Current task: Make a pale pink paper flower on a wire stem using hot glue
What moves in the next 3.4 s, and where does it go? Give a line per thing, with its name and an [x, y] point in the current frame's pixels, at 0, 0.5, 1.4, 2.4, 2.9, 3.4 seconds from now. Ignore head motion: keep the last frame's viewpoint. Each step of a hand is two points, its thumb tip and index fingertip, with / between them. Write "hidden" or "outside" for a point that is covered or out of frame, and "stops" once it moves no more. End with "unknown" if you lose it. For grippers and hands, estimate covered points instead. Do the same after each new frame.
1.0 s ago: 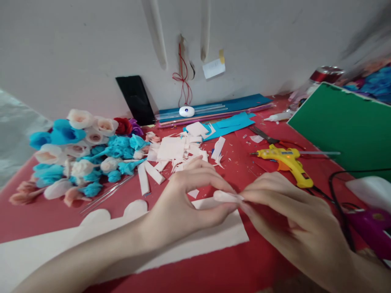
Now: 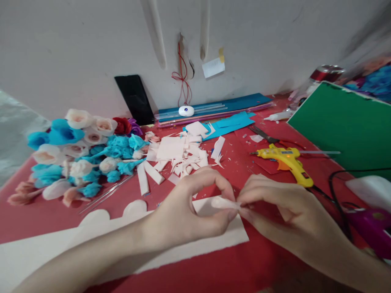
pale pink paper flower bud on wire stem: [225, 203] [226, 201] [227, 200] [215, 174] [216, 181] [219, 190]
yellow hot glue gun: [288, 158] [288, 158] [288, 158] [312, 137] [311, 152] [308, 173]
left hand: [230, 207]/[231, 204] [231, 204]/[232, 203] [228, 203]/[233, 203] [219, 177]/[218, 177] [219, 182]/[220, 184] [220, 187]/[225, 188]
right hand: [239, 208]/[237, 217] [239, 206]/[240, 214] [242, 204]/[239, 209] [301, 160]/[309, 143] unknown

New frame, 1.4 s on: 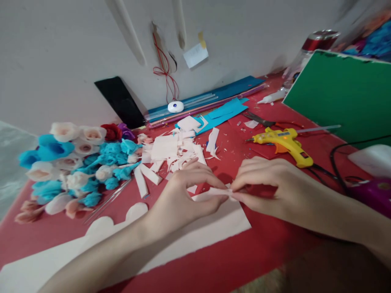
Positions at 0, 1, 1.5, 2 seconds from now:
pale pink paper flower bud on wire stem: [220, 192] [204, 167] [205, 174] [209, 183]
yellow hot glue gun: [286, 141] [306, 113] [306, 130] [306, 152]
left hand: [221, 195]/[226, 194] [209, 170]/[208, 170] [209, 175]/[208, 177] [210, 180]/[214, 180]
right hand: [235, 194]/[233, 200] [296, 140]/[304, 121] unknown

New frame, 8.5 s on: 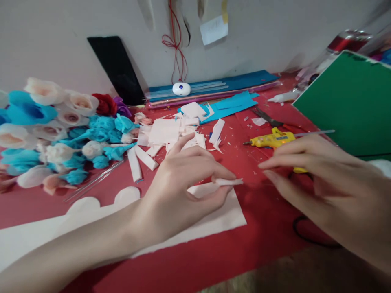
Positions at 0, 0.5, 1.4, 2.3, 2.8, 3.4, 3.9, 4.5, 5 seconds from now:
pale pink paper flower bud on wire stem: [229, 181] [229, 183] [228, 183] [221, 174] [220, 166] [212, 159] [214, 157] [213, 170] [213, 155]
left hand: [223, 180]/[233, 184] [226, 181]/[234, 186] [224, 183]/[231, 185] [228, 179]/[230, 176] [224, 173]/[229, 169] [220, 168]/[223, 162] [228, 171]/[231, 156] [235, 189]/[236, 174] [230, 182]/[236, 164]
right hand: [272, 165]/[266, 166] [254, 177]/[247, 179] [255, 179]/[250, 186] [265, 191]/[244, 194] unknown

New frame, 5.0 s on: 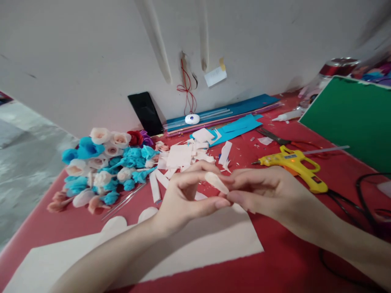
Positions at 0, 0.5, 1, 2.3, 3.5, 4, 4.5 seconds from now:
pale pink paper flower bud on wire stem: [216, 182] [215, 176] [217, 173] [217, 174] [223, 167] [230, 155] [236, 158]
left hand: [230, 204]/[234, 190] [224, 187]/[234, 191] [227, 191]/[234, 189] [227, 191]/[231, 186] [210, 180]/[215, 169] [216, 179]/[220, 180] [217, 176]/[217, 168]
right hand: [223, 196]/[223, 203] [224, 190]/[223, 200] [224, 189]/[223, 198] [223, 188]/[222, 194] [223, 187]/[225, 188] [228, 172]/[227, 173] [226, 182]/[230, 173]

